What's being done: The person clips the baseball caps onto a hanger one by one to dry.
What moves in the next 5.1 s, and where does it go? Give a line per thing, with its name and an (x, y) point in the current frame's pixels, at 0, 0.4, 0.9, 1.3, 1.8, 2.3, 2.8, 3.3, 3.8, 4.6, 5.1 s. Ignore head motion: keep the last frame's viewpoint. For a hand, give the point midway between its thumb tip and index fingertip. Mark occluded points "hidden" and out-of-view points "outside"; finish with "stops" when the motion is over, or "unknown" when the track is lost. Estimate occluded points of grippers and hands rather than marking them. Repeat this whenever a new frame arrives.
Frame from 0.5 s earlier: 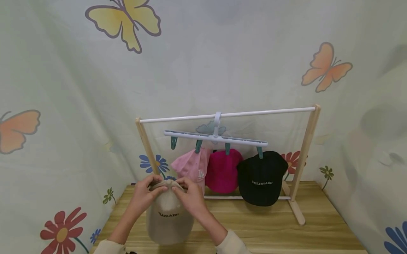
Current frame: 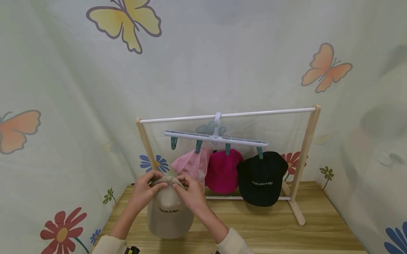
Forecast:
beige baseball cap: (170, 208) (171, 205) (172, 202) (172, 200) (174, 197) (174, 193) (173, 190) (171, 187) (170, 184) (168, 187) (171, 187)
left hand: (170, 179) (171, 176) (168, 176) (167, 175) (167, 172) (167, 169) (166, 166) (165, 163) (166, 158) (167, 158) (170, 156)
right hand: (178, 180) (178, 178) (177, 177) (176, 176) (176, 173) (176, 170) (175, 167) (174, 164) (175, 160) stops

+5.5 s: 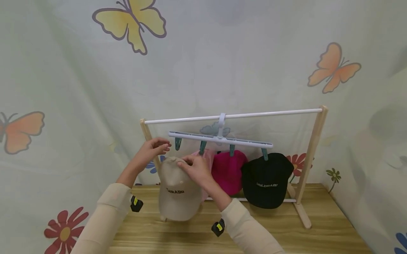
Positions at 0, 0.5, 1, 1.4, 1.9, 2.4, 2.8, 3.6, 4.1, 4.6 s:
beige baseball cap: (179, 189) (181, 190) (179, 192) (182, 192) (187, 192) (188, 192) (189, 192) (190, 191) stops
left hand: (173, 143) (180, 137) (184, 141) (184, 142) (183, 143) (183, 143) (183, 145) (185, 147) stops
right hand: (182, 161) (183, 162) (182, 164) (185, 164) (189, 164) stops

